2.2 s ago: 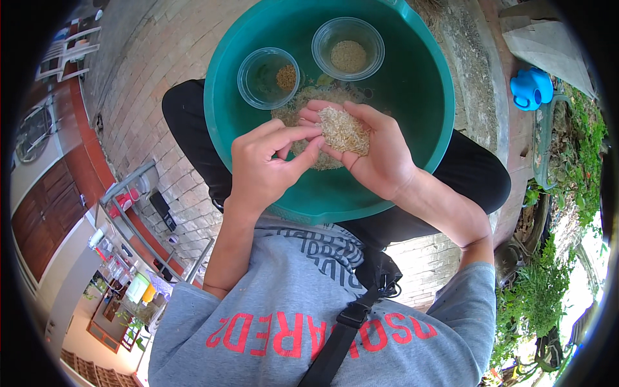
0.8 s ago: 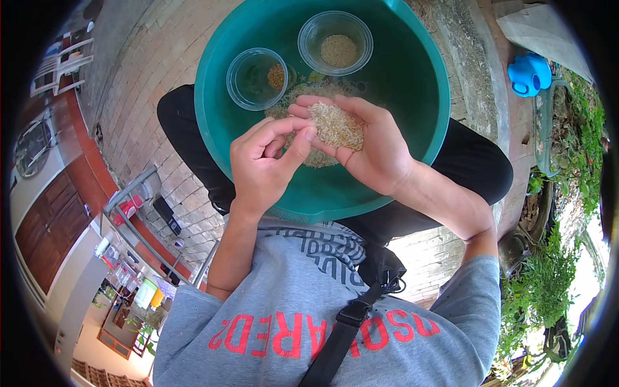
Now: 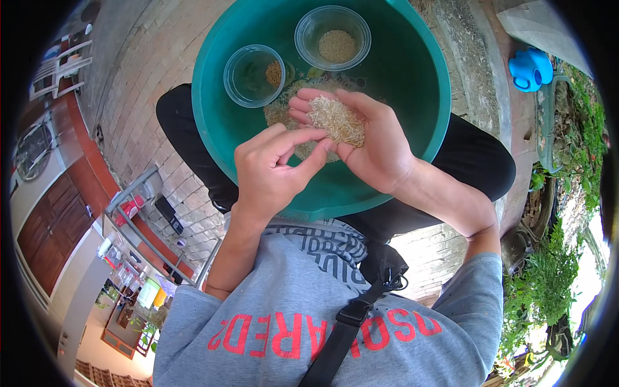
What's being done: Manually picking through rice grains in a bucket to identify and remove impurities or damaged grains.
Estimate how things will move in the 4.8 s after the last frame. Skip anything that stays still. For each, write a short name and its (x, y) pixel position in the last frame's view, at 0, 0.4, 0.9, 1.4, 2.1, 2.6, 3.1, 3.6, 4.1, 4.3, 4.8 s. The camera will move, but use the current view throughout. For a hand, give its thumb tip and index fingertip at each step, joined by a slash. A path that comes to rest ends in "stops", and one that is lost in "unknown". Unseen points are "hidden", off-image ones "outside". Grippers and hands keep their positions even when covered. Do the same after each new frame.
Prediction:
handful of rice grains: (338, 121) (335, 120) (334, 121) (336, 125) (333, 125) (332, 125) (329, 124) (330, 131) stops
left hand: (323, 147)/(320, 130) (319, 140)/(317, 127) (238, 102)/(239, 90) (325, 146)/(326, 119) (333, 145)/(333, 126) (305, 131)/(313, 119) (277, 114)/(276, 101) (315, 132)/(313, 102) (313, 130)/(314, 114) stops

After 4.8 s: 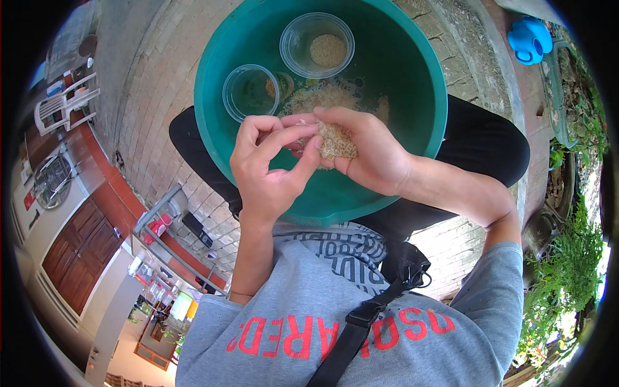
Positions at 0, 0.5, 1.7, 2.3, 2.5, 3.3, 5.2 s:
handful of rice grains: (333, 140) (325, 138) (334, 139) (335, 143) (334, 139) (324, 136) (316, 138)
left hand: (312, 140)/(311, 125) (285, 134)/(278, 120) (329, 144)/(331, 129) (331, 144)/(334, 128) (330, 143)/(329, 127) (262, 128)/(277, 117) (298, 143)/(295, 133)
right hand: (325, 109)/(293, 121) (325, 105)/(292, 118) (327, 108)/(294, 120) (326, 110)/(298, 121) (328, 109)/(298, 119) (324, 105)/(291, 118) (314, 106)/(280, 120)

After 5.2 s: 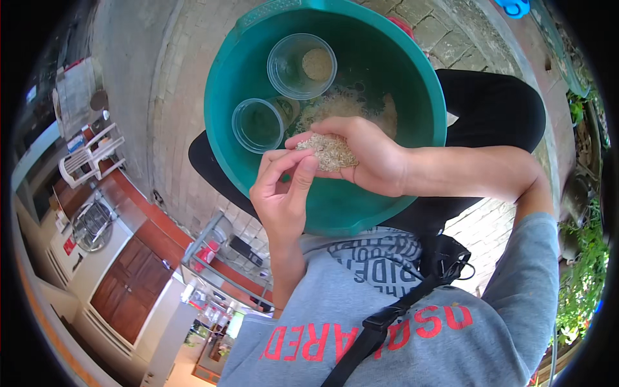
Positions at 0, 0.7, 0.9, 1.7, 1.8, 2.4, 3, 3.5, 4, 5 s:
left hand: (310, 161)/(307, 152) (265, 160)/(275, 146) (248, 148)/(246, 137) (253, 143)/(247, 133) (263, 147)/(259, 137) (313, 160)/(305, 145) (342, 166)/(331, 147) (331, 166)/(322, 150) (277, 170)/(286, 150) (226, 153)/(234, 137)

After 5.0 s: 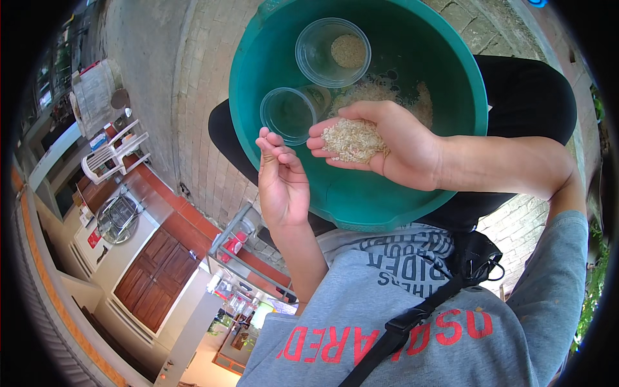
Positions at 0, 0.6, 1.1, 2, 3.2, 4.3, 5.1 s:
handful of rice grains: (353, 140) (354, 138) (353, 133) (354, 134) (382, 110) stops
left hand: (253, 147)/(262, 130) (296, 163)/(299, 163) (369, 165)/(355, 144) (365, 170)/(353, 151) (353, 162)/(359, 144) (352, 136)/(361, 121) (287, 129)/(313, 98)
right hand: (345, 109)/(316, 132) (346, 107)/(316, 130) (345, 105)/(315, 126) (348, 106)/(314, 125) (381, 94)/(352, 101) (394, 95)/(363, 94) (389, 93)/(352, 91)

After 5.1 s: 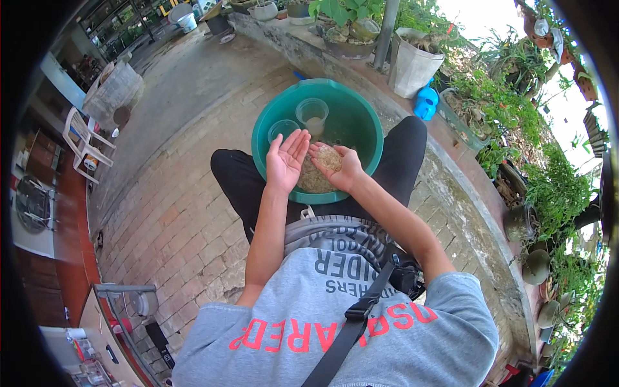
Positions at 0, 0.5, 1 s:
left hand: (283, 134)/(300, 130) (256, 121)/(292, 120) (261, 117)/(284, 114)

